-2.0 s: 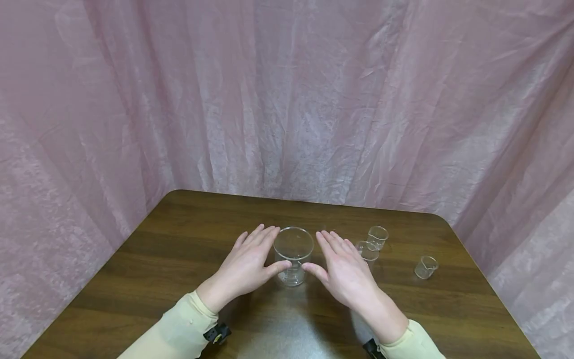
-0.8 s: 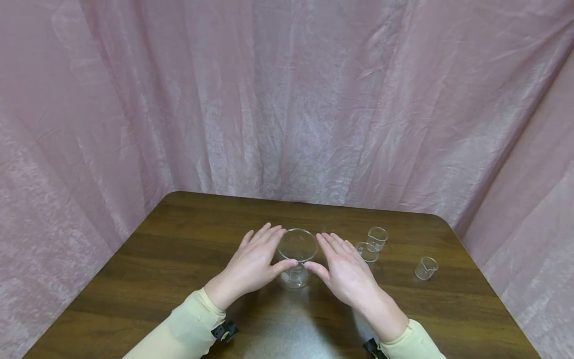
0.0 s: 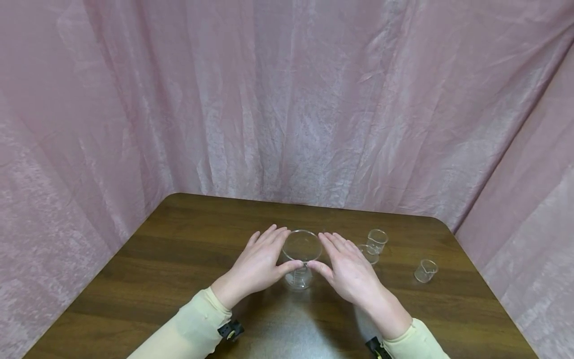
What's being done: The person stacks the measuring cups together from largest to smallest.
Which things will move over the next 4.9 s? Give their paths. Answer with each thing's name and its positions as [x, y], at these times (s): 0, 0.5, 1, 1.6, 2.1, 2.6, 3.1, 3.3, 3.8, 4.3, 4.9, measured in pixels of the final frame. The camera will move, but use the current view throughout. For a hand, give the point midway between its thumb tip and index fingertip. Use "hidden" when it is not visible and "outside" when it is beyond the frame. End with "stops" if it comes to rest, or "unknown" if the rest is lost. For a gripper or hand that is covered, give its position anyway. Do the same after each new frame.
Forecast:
right hand: [312, 248] [313, 247] [314, 247] [314, 248] [314, 248] [317, 249] [333, 246] [338, 245] [350, 243] [355, 245] [359, 249]

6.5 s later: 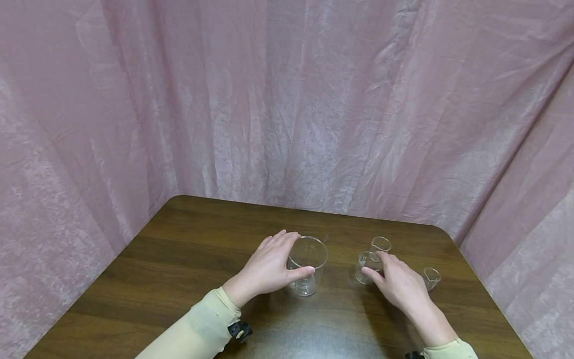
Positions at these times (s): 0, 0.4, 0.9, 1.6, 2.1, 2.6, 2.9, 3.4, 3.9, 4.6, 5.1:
medium clear glass measuring cup: [367, 267] [367, 267] [367, 267] [367, 267] [367, 267] [361, 265] [359, 263] [354, 259] [352, 256] [348, 250] [344, 247]
right hand: [365, 261] [366, 261] [364, 259] [362, 262] [362, 261] [360, 259] [359, 258] [354, 253] [351, 250] [346, 244] [344, 240]

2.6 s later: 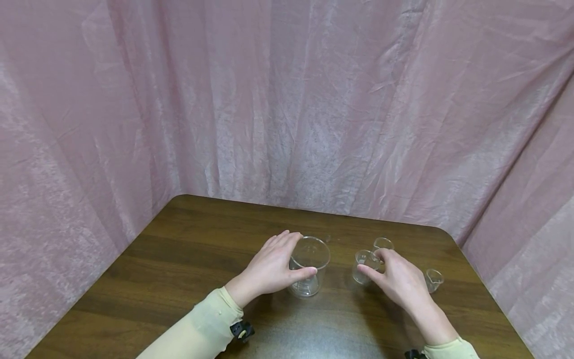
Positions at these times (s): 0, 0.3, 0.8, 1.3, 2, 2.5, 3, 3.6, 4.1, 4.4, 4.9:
medium clear glass measuring cup: [364, 266] [362, 264] [357, 260] [355, 257] [351, 251] [348, 248] [345, 243] [340, 241] [333, 241] [329, 241] [322, 242]
right hand: [363, 260] [361, 259] [356, 254] [353, 251] [349, 245] [347, 241] [345, 237] [339, 236] [332, 235] [328, 235] [320, 237]

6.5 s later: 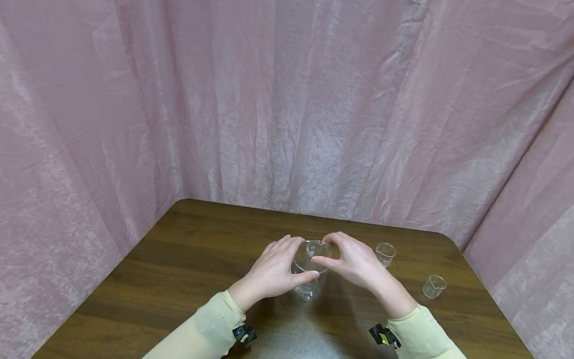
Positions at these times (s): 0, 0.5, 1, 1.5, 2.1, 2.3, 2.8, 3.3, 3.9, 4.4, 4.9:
medium clear glass measuring cup: [317, 258] [316, 260] [314, 266] [312, 268] [310, 272] [309, 274] [308, 277] [309, 279] stops
right hand: [316, 250] [314, 253] [312, 257] [312, 260] [310, 263] [309, 264] [309, 267] [310, 270] [308, 270] [307, 264] [309, 257]

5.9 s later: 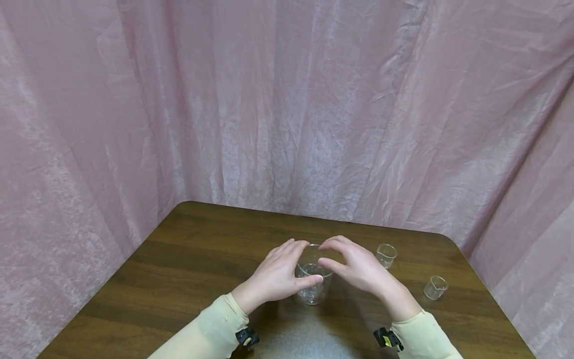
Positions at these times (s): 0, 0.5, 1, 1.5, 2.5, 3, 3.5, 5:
right hand: [316, 254] [319, 253] [323, 253] [330, 250] [349, 238] [358, 238] [366, 239] [378, 246]

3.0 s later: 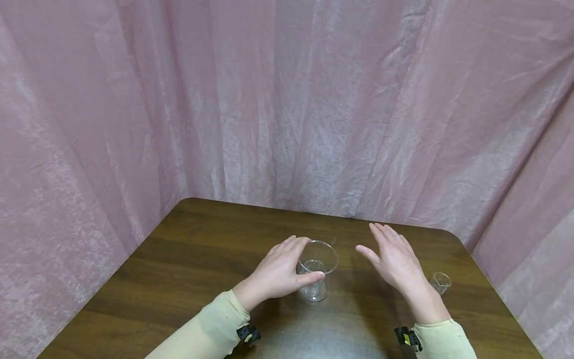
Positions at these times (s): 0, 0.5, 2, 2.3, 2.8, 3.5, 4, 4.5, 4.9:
right hand: [360, 234] [368, 236] [381, 243] [382, 243] [384, 244] [383, 245] [385, 246] [385, 248] [382, 250]

